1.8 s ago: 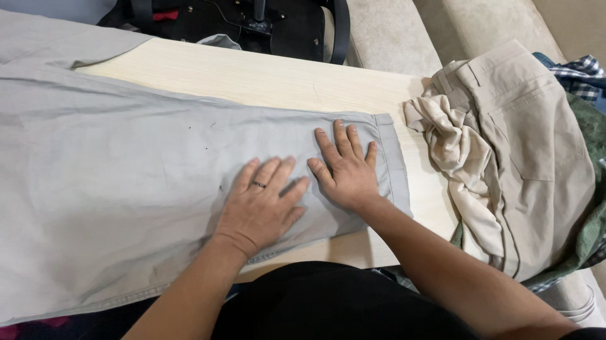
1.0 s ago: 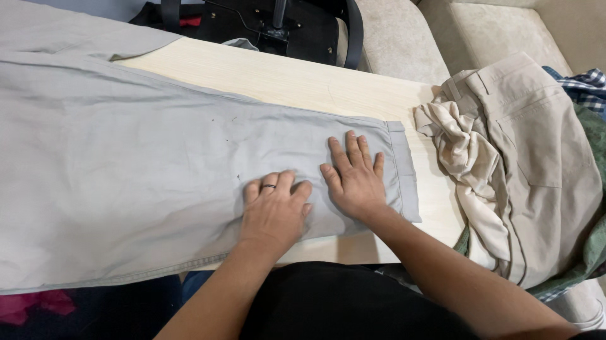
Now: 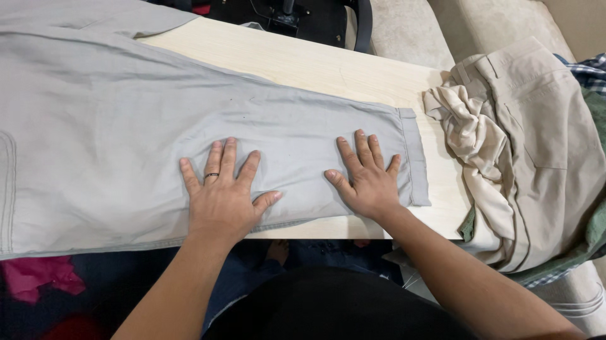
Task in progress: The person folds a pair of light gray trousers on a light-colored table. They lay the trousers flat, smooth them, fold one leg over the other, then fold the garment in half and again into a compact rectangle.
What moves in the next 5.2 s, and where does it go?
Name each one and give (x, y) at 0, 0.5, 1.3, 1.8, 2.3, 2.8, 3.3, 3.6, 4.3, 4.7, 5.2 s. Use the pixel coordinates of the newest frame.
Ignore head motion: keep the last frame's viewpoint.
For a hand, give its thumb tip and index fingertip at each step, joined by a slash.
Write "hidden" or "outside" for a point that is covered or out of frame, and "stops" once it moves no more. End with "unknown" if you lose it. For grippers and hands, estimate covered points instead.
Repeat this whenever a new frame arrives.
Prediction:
left hand: (279, 191)/(255, 152) (274, 205)/(286, 183) (289, 224)/(282, 169) (286, 235)/(300, 183) (247, 175)/(211, 125) (205, 133)/(167, 95) (216, 144)/(205, 117) (189, 130)/(176, 103) (186, 142)/(177, 116) (147, 149)/(113, 119) (86, 152)/(51, 132)
right hand: (327, 172)/(341, 140) (324, 179)/(314, 154) (313, 157)/(326, 128) (325, 145)/(336, 121) (331, 143)/(337, 120) (322, 155)/(328, 129) (238, 159)/(246, 127) (263, 140)/(273, 115) (346, 143)/(363, 120) (343, 141)/(363, 120) (326, 174)/(346, 149)

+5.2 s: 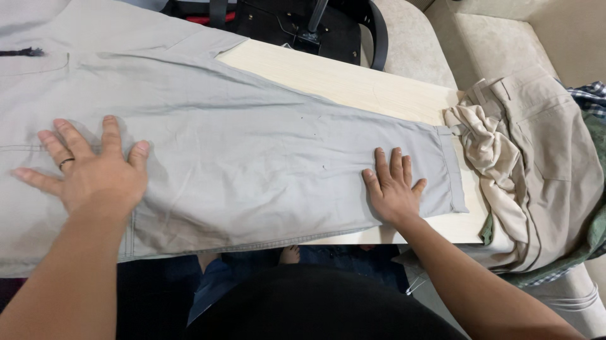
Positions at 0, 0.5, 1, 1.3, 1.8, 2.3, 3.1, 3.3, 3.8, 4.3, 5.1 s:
light gray trousers: (204, 151) (204, 151) (204, 151) (204, 151) (204, 151) (204, 151) (204, 151) (204, 151) (204, 151) (107, 136) (143, 147)
left hand: (143, 142)/(107, 121) (280, 183)/(253, 132) (246, 170)/(218, 133) (131, 159)/(90, 134) (126, 142)/(80, 121) (64, 127)/(12, 108) (34, 150)/outside (43, 127)/(7, 101) (158, 101)/(169, 78) (145, 130)/(180, 117) (97, 93)/(80, 66)
right hand: (364, 170)/(379, 148) (297, 185)/(316, 135) (353, 172)/(370, 145) (377, 170)/(395, 148) (351, 164)/(371, 142) (371, 162)/(389, 142) (367, 156)/(388, 135) (345, 146)/(362, 121) (293, 144)/(308, 115) (279, 131)/(277, 120) (336, 159)/(355, 138)

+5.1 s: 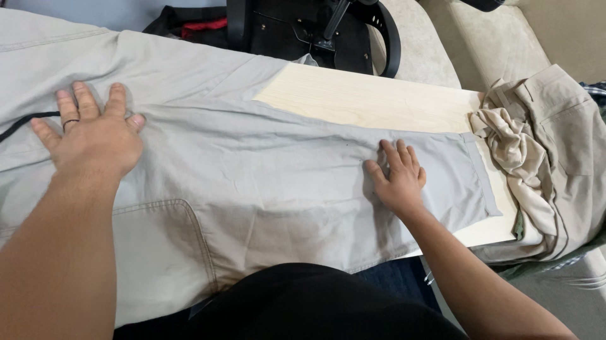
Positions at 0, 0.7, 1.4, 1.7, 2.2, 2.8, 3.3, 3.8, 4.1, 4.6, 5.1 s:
light gray trousers: (241, 179) (234, 178) (210, 166) (207, 164) (213, 175) (218, 193) (240, 199) (260, 224) (269, 228) (264, 204) (259, 205)
left hand: (136, 114)/(114, 87) (115, 139)/(108, 130) (127, 124)/(117, 128) (147, 97)/(99, 75) (190, 141)/(194, 135) (191, 133)/(149, 54) (212, 159)/(201, 110) (280, 160)/(305, 152) (246, 195)/(282, 175) (140, 127)/(154, 83) (112, 123)/(104, 95)
right hand: (369, 165)/(384, 143) (334, 141)/(334, 117) (263, 128)/(255, 121) (268, 133)/(265, 129) (261, 137)/(245, 96) (257, 141)/(242, 134) (272, 163)/(259, 155) (275, 113)/(272, 85) (293, 111)/(298, 98) (342, 64)/(339, 53) (325, 95)/(319, 83)

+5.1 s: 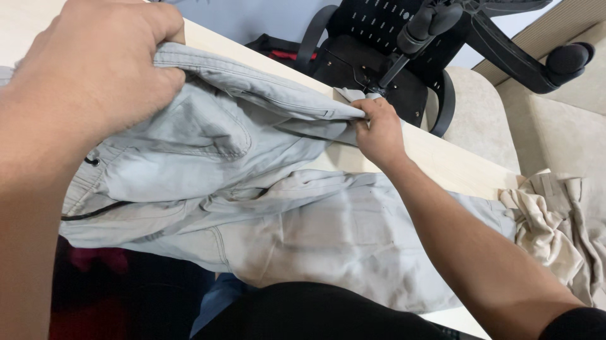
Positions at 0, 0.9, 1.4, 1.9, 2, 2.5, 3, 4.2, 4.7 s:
light gray trousers: (256, 184) (258, 180) (259, 174) (255, 177) (250, 174) (255, 170) (259, 168) (254, 191) (250, 175)
left hand: (165, 76)/(168, 55) (120, 51)/(128, 39) (95, 36)/(90, 20) (70, 56)/(70, 32) (71, 60)/(67, 34) (50, 83)/(42, 55) unknown
right hand: (356, 121)/(353, 108) (382, 103)/(387, 99) (367, 106)/(380, 109) (352, 138)/(349, 124) (371, 118)/(367, 102) (446, 41)/(470, 23) (528, 46)/(521, 27) (443, 175)/(450, 177) (409, 161)/(432, 163)

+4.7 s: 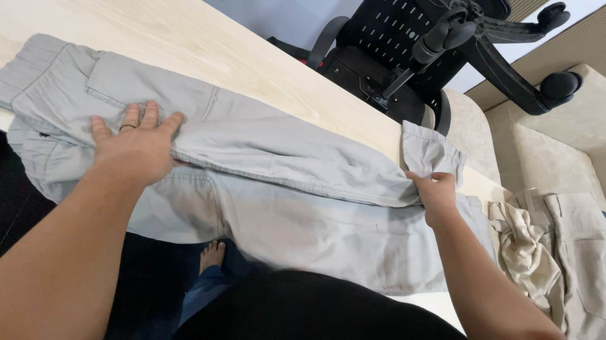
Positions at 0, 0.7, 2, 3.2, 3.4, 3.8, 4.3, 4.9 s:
light gray trousers: (256, 175) (254, 147) (237, 160) (212, 140) (213, 158) (201, 154) (203, 151) (209, 173)
left hand: (180, 158)/(179, 115) (143, 98)/(163, 75) (78, 200)/(86, 193) (234, 153)/(239, 138) (225, 173)/(233, 153) (229, 178)/(241, 158) (228, 163)/(219, 172) (67, 129)/(5, 116)
right hand: (411, 173)/(432, 177) (422, 164)/(428, 169) (463, 194)/(503, 191) (266, 171)/(266, 174) (272, 160)/(269, 169) (264, 91)/(240, 92) (244, 109)/(229, 127) (251, 98)/(260, 91)

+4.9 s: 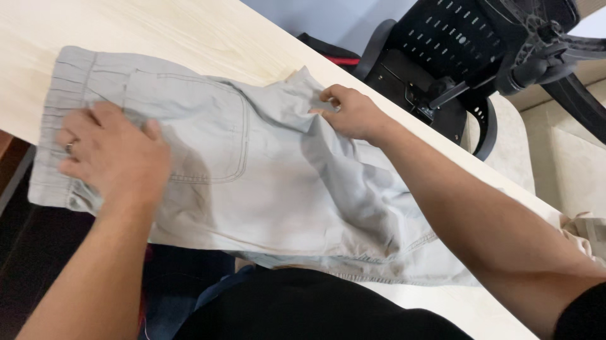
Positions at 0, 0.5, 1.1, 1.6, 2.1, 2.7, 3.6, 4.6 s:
light gray trousers: (275, 175) (283, 158) (285, 165) (283, 159) (285, 155) (338, 167) (338, 161) (323, 159)
left hand: (153, 128)/(102, 114) (91, 113)/(41, 106) (101, 162)/(89, 159) (151, 143)/(122, 117) (357, 233)/(358, 186) (384, 212)/(401, 196) (361, 222)/(380, 211) (326, 230)/(338, 205)
right hand: (317, 104)/(324, 97) (382, 36)/(380, 31) (383, 151)/(396, 142) (442, 189)/(454, 181) (499, 227)/(487, 218) outside (552, 236)/(547, 218) (505, 260)/(507, 260)

